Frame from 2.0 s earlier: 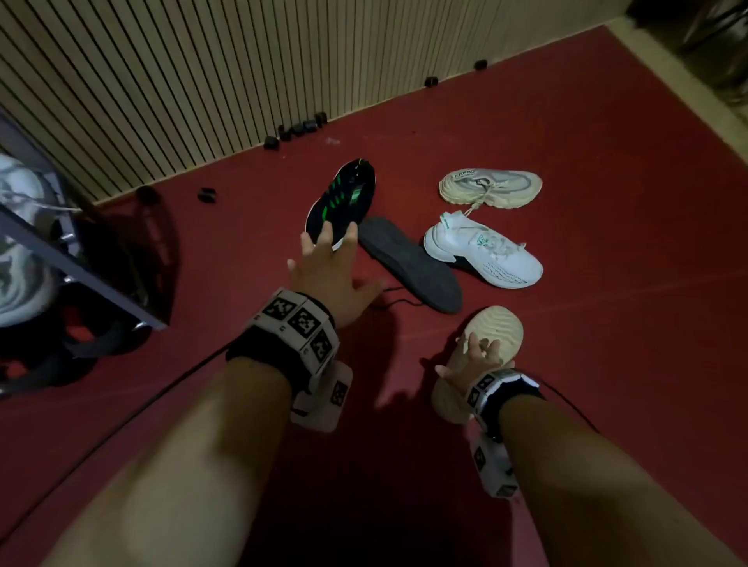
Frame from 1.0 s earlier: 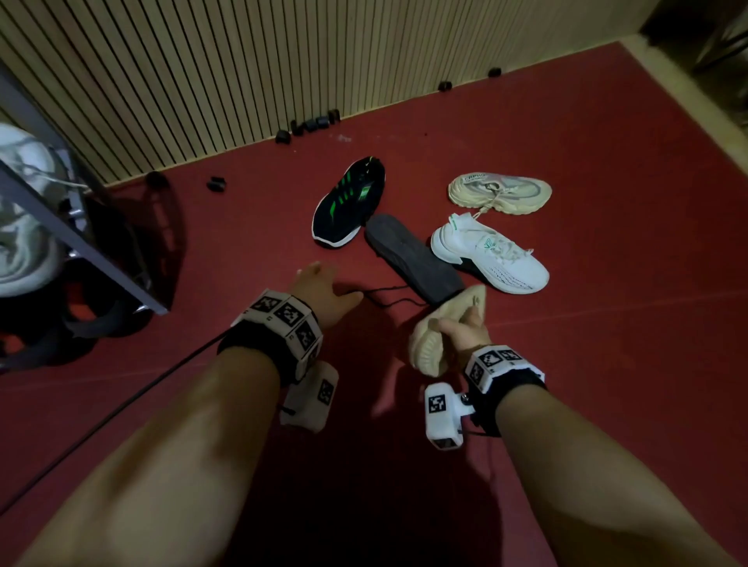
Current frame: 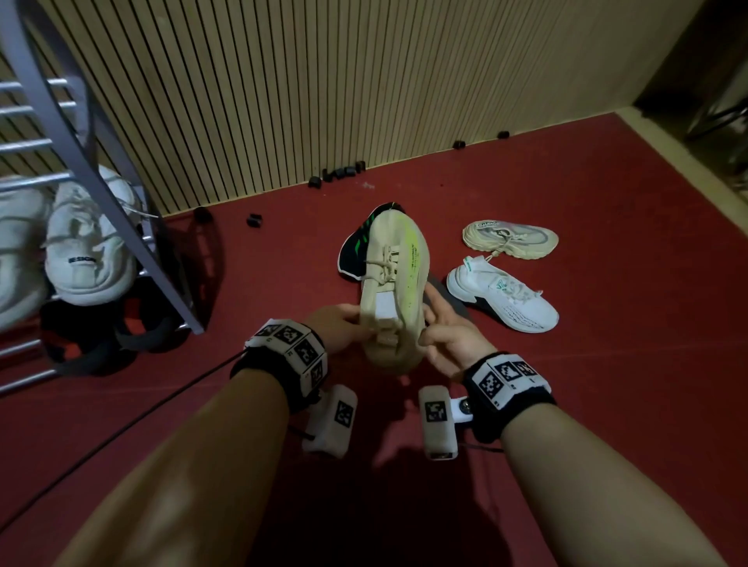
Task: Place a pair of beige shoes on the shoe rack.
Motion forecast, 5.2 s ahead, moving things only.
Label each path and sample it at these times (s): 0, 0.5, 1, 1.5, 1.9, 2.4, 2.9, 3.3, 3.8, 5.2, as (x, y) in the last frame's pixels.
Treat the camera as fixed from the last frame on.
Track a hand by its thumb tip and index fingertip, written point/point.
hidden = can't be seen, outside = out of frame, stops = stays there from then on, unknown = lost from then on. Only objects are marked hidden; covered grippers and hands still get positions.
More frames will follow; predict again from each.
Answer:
beige sneaker with lime stripe: (394, 290) (383, 296) (290, 319) (69, 425) outside outside outside outside outside outside
left hand: (380, 330)/(381, 319) (359, 340)/(368, 306) (253, 346)/(226, 305) outside outside outside outside outside outside outside
right hand: (417, 346)/(410, 282) (398, 324)/(402, 281) (297, 343)/(318, 279) (80, 444)/(137, 355) outside outside outside outside outside outside

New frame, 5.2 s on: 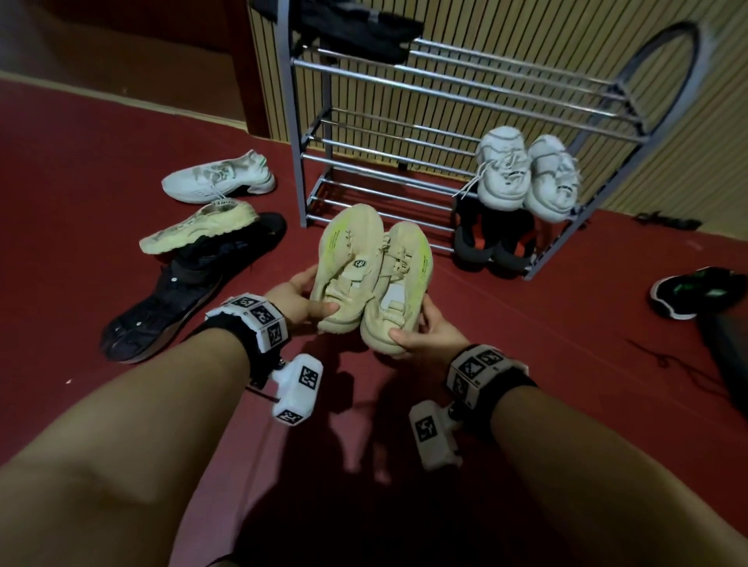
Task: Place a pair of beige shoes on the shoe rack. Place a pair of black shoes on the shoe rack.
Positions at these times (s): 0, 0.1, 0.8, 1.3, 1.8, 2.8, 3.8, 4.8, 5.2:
beige sneaker with lime stripe: (397, 288) (405, 277) (597, 102) (730, 50) (655, 77) (633, 91) (678, 66) hidden hidden
beige sneaker with lime stripe: (347, 267) (352, 254) (485, 89) (585, 61) (564, 84) (553, 96) (560, 90) (560, 90) hidden
left hand: (347, 312)/(326, 265) (352, 299)/(327, 254) (477, 141)/(460, 92) (605, 83)/(584, 50) (570, 91)/(565, 68) (542, 96)/(557, 83) (538, 67)/(495, 44) (159, 205)/(131, 182) (160, 278)/(140, 256)
right hand: (384, 339)/(403, 288) (393, 327)/(413, 278) (563, 174)/(584, 120) (680, 118)/(691, 76) (628, 117)/(645, 102) (600, 125)/(622, 121) (615, 100)/(655, 86) (276, 194)/(309, 163) (237, 239)/(257, 207)

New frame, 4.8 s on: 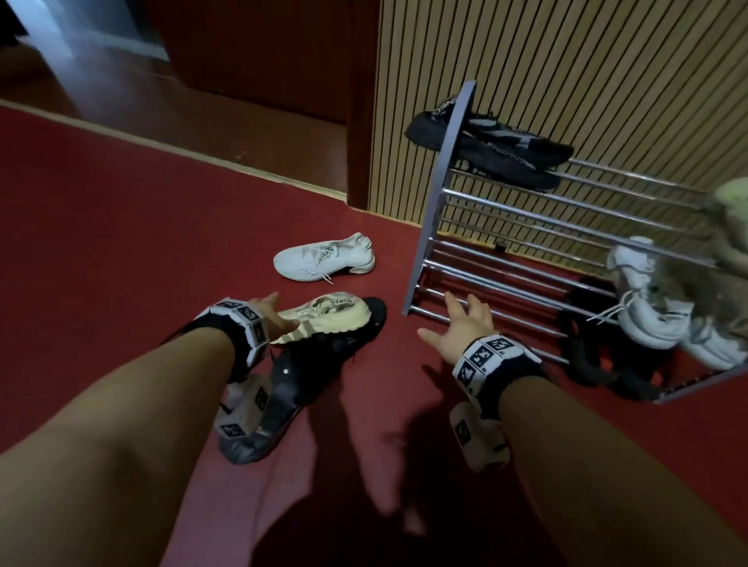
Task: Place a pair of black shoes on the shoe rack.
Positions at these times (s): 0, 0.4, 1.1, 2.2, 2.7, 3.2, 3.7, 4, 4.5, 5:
black sneaker with green stripes: (269, 409) (269, 409) (288, 390) (247, 416) (348, 377) (365, 381) (342, 367) (353, 371) (450, 399) (557, 444)
left hand: (297, 320)/(270, 290) (280, 380)/(259, 348) (286, 420)/(263, 383) (265, 438)/(241, 410) (341, 405)/(349, 379) (368, 405)/(362, 385) (335, 389)/(340, 368) (346, 379)/(335, 343) (436, 402)/(433, 354) (536, 429)/(519, 370)
right hand: (418, 329)/(448, 291) (362, 355)/(379, 318) (364, 402)/(380, 369) (323, 391)/(337, 353) (352, 354)/(391, 323) (348, 370)/(402, 326) (362, 380)/(381, 343) (370, 391)/(381, 342) (464, 423)/(481, 370) (555, 456)/(572, 394)

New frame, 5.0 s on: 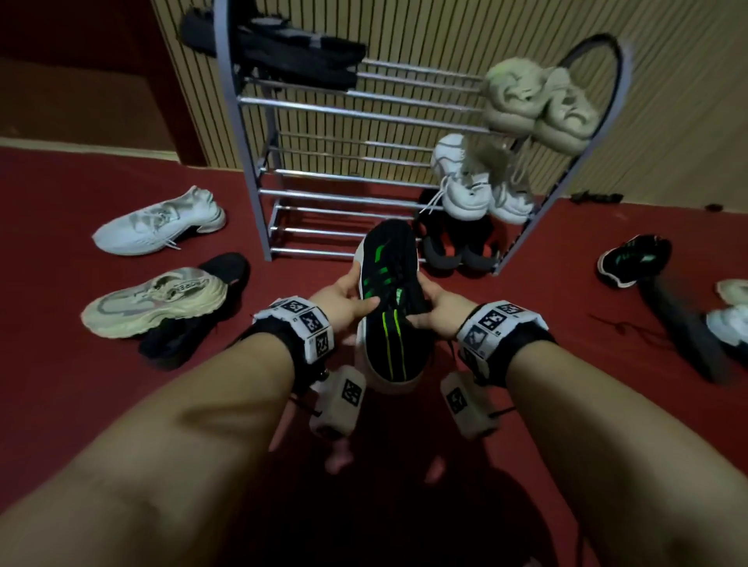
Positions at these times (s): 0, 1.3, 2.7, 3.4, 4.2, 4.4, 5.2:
black sneaker with green stripes: (392, 304) (662, 243) (591, 266) (555, 293) (508, 312) stops
black sneaker with green stripes: (633, 260) (633, 260) (633, 257) (615, 275) (576, 300) (574, 300) (565, 303)
left hand: (377, 301)/(358, 259) (662, 255)/(639, 208) (593, 283)/(568, 249) (551, 311)/(541, 275) (529, 368)/(506, 314) (520, 353)/(505, 312) (520, 349)/(503, 312)
right hand: (403, 322)/(411, 268) (675, 260)/(673, 231) (607, 286)/(608, 265) (585, 291)/(581, 287) (585, 321)/(562, 276) (576, 316)/(561, 274) (582, 335)/(584, 300)

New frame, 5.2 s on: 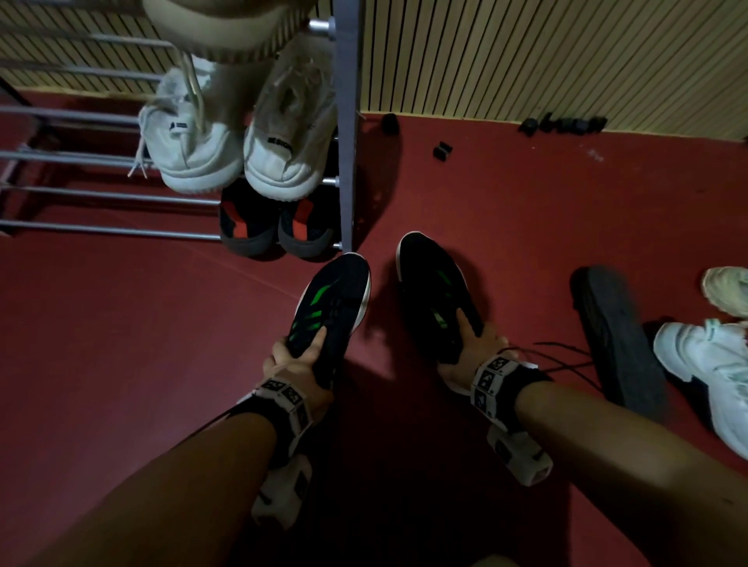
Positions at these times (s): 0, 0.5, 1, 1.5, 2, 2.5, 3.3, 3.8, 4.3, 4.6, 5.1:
black sneaker with green stripes: (327, 321) (298, 321) (239, 327) (70, 345) (12, 304) (2, 237) (82, 182) (80, 201) (87, 200) (79, 188) (74, 185)
black sneaker with green stripes: (438, 306) (429, 333) (357, 350) (330, 353) (181, 349) (109, 274) (164, 183) (169, 198) (161, 195) (162, 188) (167, 187)
left hand: (328, 387)/(323, 326) (289, 374)/(299, 308) (228, 377)/(249, 310) (60, 409)/(63, 323) (7, 369)/(11, 290) (11, 292)/(17, 229) (100, 226)/(94, 189) (96, 262)/(53, 213) (99, 268)/(78, 211) (86, 255)/(78, 197) (98, 247)/(84, 195)
right hand: (437, 364)/(462, 306) (423, 374)/(453, 334) (343, 390)/(381, 353) (313, 388)/(346, 350) (177, 394)/(216, 347) (97, 316)/(149, 280) (141, 223)/(190, 204) (154, 274)/(214, 224) (135, 258)/(209, 218) (136, 252)/(200, 213) (150, 249)/(204, 214)

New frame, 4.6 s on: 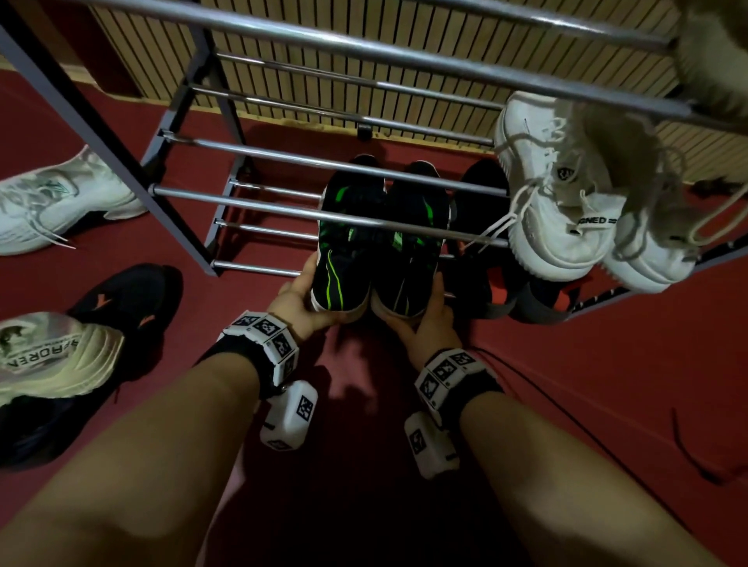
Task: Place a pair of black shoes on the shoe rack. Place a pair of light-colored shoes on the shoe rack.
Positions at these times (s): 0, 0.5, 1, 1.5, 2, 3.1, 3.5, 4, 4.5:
cream sneaker with gray trim: (53, 357) (53, 357) (53, 357) (53, 357) outside (112, 363) (159, 346) (192, 361) (222, 372)
left hand: (355, 317)/(323, 246) (376, 311)/(333, 245) (365, 317)/(322, 258) (262, 358)/(224, 293) (90, 394)/(54, 294) (129, 324)/(68, 261) (138, 278)/(47, 248) (133, 464)/(137, 327) (195, 426)/(161, 302)
right hand: (385, 311)/(442, 271) (400, 309)/(450, 272) (413, 314)/(459, 282) (312, 351)/(352, 304) (226, 376)/(266, 325) (178, 411)/(215, 331) (165, 452)/(193, 364) (185, 429)/(205, 366) (206, 456)/(248, 327)

